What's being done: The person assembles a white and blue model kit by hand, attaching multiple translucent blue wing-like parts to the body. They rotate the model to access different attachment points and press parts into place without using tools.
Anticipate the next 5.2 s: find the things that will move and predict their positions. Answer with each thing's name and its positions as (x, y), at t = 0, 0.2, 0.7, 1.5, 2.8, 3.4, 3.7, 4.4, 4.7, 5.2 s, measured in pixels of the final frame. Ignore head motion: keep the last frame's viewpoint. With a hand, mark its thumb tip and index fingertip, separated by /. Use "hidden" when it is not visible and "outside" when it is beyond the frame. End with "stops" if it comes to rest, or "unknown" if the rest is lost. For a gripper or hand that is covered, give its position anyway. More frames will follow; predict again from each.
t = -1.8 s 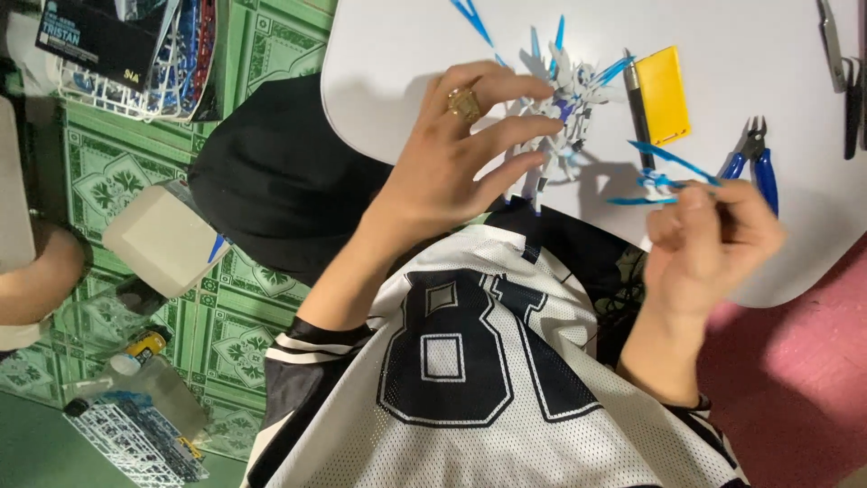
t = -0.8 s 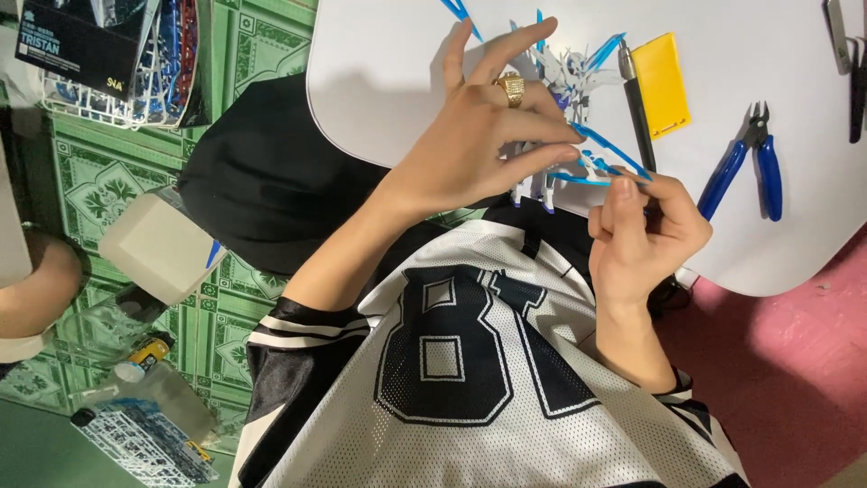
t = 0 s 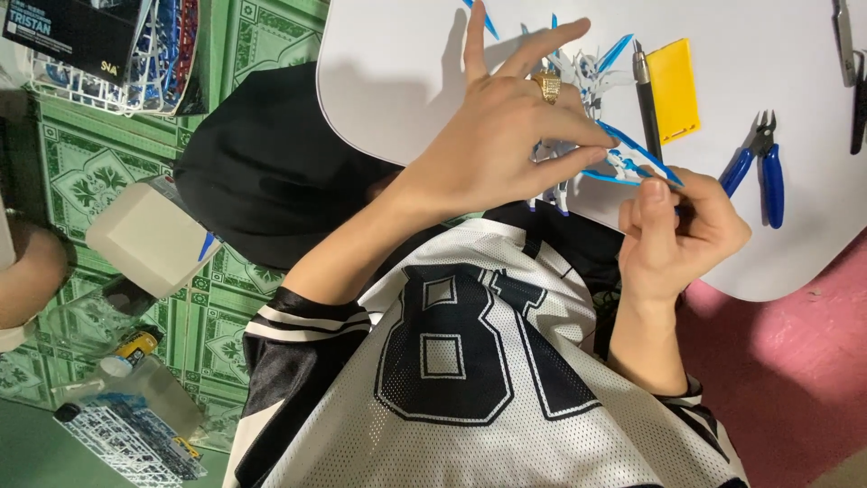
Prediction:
white spear with translucent blue blades: (620, 161) (624, 160) (627, 162) (621, 155) (598, 132) (612, 106) (612, 106) (612, 106) (612, 106) (631, 106)
small translucent blue part: hidden hidden hidden hidden (609, 186) (606, 229) (581, 211) (580, 191) (581, 194) (525, 169)
white and blue robot model: (576, 95) (577, 93) (578, 89) (563, 91) (551, 82) stops
left hand: (601, 150)/(604, 151) (600, 152)/(606, 150) (618, 153)/(610, 152) (612, 146)/(573, 145) (592, 208)/(584, 198) (589, 218)/(584, 225) (561, 212)/(568, 206) (566, 199)/(577, 178) (568, 196)/(580, 185) (517, 184)/(524, 159)
right hand: (657, 185)/(657, 181) (667, 181)/(664, 180) (663, 185)/(662, 180) (627, 175)/(631, 161) (695, 168)/(624, 125) (657, 215)/(601, 166) (584, 220)/(587, 202) (577, 200)/(577, 194) (581, 201)/(576, 202) (636, 116)/(673, 75)

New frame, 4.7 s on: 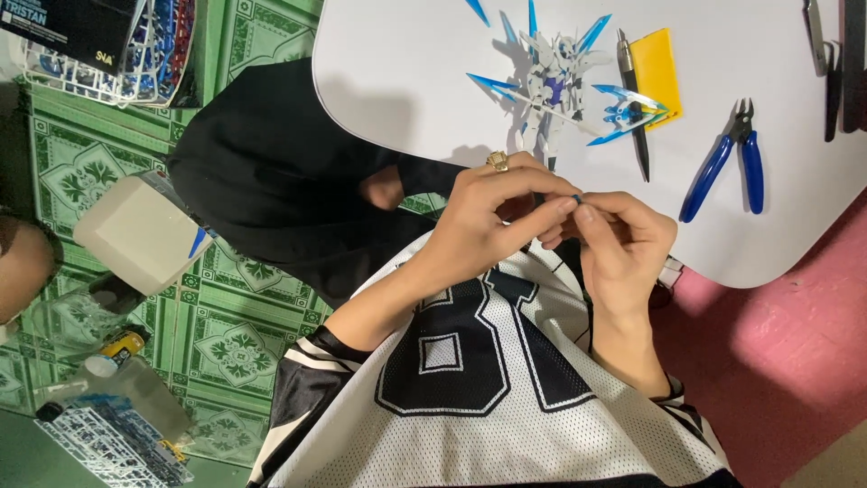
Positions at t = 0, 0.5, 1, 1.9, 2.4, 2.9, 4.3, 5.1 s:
white spear with translucent blue blades: (612, 115) (625, 116) (621, 124) (610, 134) (599, 140) (589, 135) stops
small translucent blue part: (577, 199) (524, 175) (524, 194) (505, 188) (503, 175) (511, 164) (535, 143) (532, 141)
left hand: (566, 201)/(578, 191) (517, 189)/(523, 165) (524, 217)/(530, 171) (510, 218)/(505, 166) (508, 200)/(503, 152) (516, 191)/(510, 141) (536, 172)/(538, 123) (534, 168)/(531, 119)
right hand: (576, 206)/(570, 207) (627, 125)/(662, 87) (663, 123)/(678, 107) (648, 135)/(664, 117) (626, 142)/(645, 125) (623, 142)/(644, 118) (588, 141)/(620, 126) (585, 151)/(619, 133)

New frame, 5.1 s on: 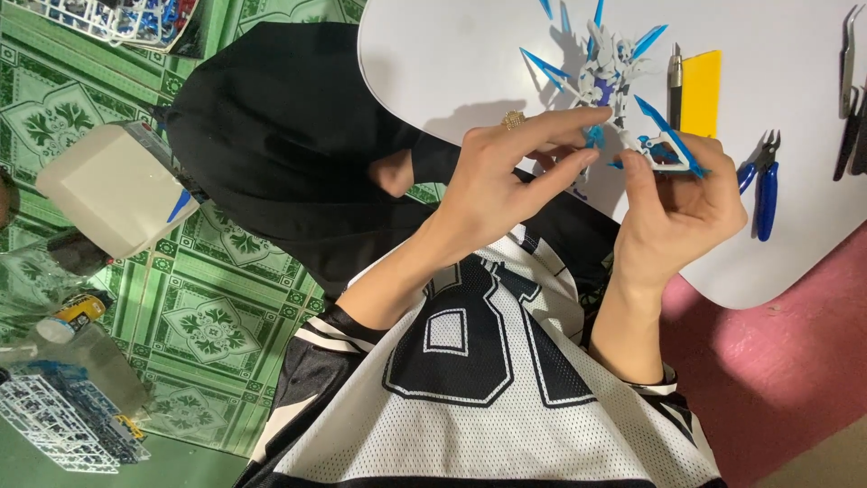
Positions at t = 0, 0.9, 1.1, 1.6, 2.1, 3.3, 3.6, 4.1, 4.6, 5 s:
white spear with translucent blue blades: (650, 145) (645, 149) (644, 148) (645, 148) (654, 155) (657, 149) (623, 146) (618, 130) (628, 128) (620, 119)
left hand: (589, 165)/(601, 115) (588, 158)/(605, 108) (589, 159)/(602, 106) (588, 162)/(601, 111) (586, 162)/(598, 111) (604, 147)/(620, 122) (597, 145)/(607, 132) (594, 138)/(612, 125) (578, 117)/(600, 104) (577, 125)/(593, 114)
right hand: (628, 157)/(670, 143) (628, 162)/(669, 147) (625, 158)/(663, 142) (638, 159)/(667, 145) (636, 165)/(670, 150) (630, 143)/(661, 144) (607, 150)/(633, 145) (608, 137)/(622, 133) (621, 127)/(638, 130) (617, 120)/(632, 124)

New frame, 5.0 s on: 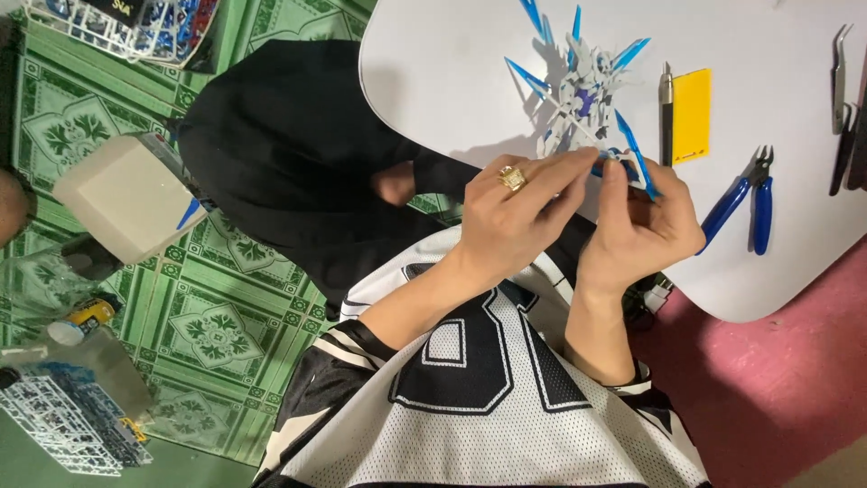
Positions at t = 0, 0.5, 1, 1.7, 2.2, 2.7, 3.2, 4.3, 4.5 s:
white spear with translucent blue blades: (619, 157) (621, 161) (623, 161) (636, 166) (636, 172) stops
small translucent blue part: (597, 167) (611, 155) (614, 168) (619, 170) (614, 173) (619, 177) (622, 177) hidden hidden
left hand: (578, 165)/(592, 157) (587, 173)/(601, 157) (581, 183)/(606, 153) (593, 175)/(613, 152) (596, 177)/(607, 153) (595, 169)/(612, 151) (600, 184)/(618, 161) (613, 147)/(621, 106) (611, 158)/(634, 138)
right hand: (617, 159)/(631, 162) (616, 163)/(624, 163) (608, 183)/(632, 163) (630, 182)/(649, 170) (623, 189)/(650, 173) (623, 191)/(650, 174) (629, 181)/(652, 177) (629, 174)/(649, 165) (626, 174)/(646, 162)

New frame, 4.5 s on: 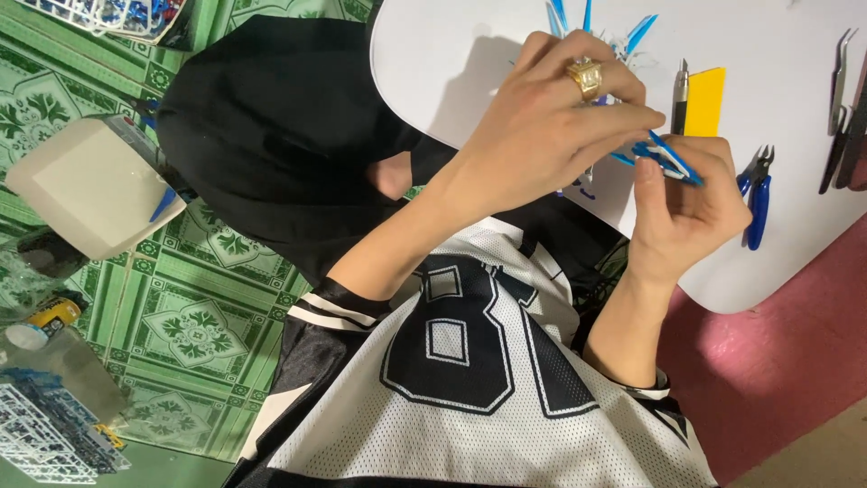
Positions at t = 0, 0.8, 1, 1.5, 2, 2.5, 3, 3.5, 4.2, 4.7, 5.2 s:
white spear with translucent blue blades: (660, 156) (655, 144) (651, 145) (649, 145) (651, 143) (651, 144) (654, 139) (658, 136) (658, 130) (620, 137) (611, 138)
white and blue robot model: (606, 81) (599, 71) (596, 72) (598, 74) (598, 77) (596, 75) (597, 75) (594, 78) (583, 86) stops
left hand: (631, 141)/(658, 120) (604, 145)/(648, 90) (608, 122)/(635, 92) (608, 127)/(632, 100) (605, 128)/(637, 101) (628, 129)/(623, 127) (616, 128)/(623, 121) (612, 123)/(639, 99) (606, 118)/(625, 83) (591, 157)/(609, 157) (582, 163)/(598, 163)
right hand: (638, 159)/(660, 147) (638, 148)/(658, 145) (632, 147)/(651, 146) (632, 149)/(653, 147) (636, 147)/(657, 145) (632, 142)/(650, 143) (642, 140)/(656, 141) (648, 139)/(663, 141) (659, 138)/(666, 138) (632, 144)/(638, 153) (619, 149)/(627, 131)

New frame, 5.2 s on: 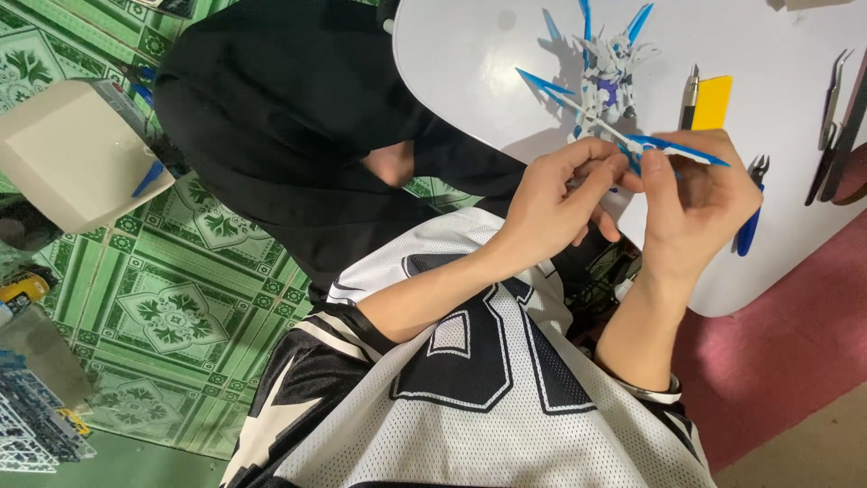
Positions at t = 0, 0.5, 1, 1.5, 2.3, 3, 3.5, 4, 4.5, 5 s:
white spear with translucent blue blades: (645, 146) (640, 149) (642, 145) (646, 140) (644, 149) (647, 151) (649, 155) (723, 151) (753, 133) (756, 136)
left hand: (616, 168)/(628, 170) (618, 171)/(631, 173) (619, 166)/(630, 163) (615, 161)/(619, 166) (622, 167)/(632, 164) (621, 165)/(633, 163) (618, 166)/(629, 161) (761, 149)/(756, 144) (797, 146)/(808, 125) (783, 169)/(778, 155)
right hand: (650, 158)/(660, 141) (646, 152)/(658, 148) (651, 165)/(663, 148) (660, 154)/(666, 154) (659, 159)/(669, 150) (668, 165)/(670, 161) (649, 187)/(666, 165) (686, 164)/(696, 160) (713, 147)/(726, 133) (724, 153)/(722, 154)

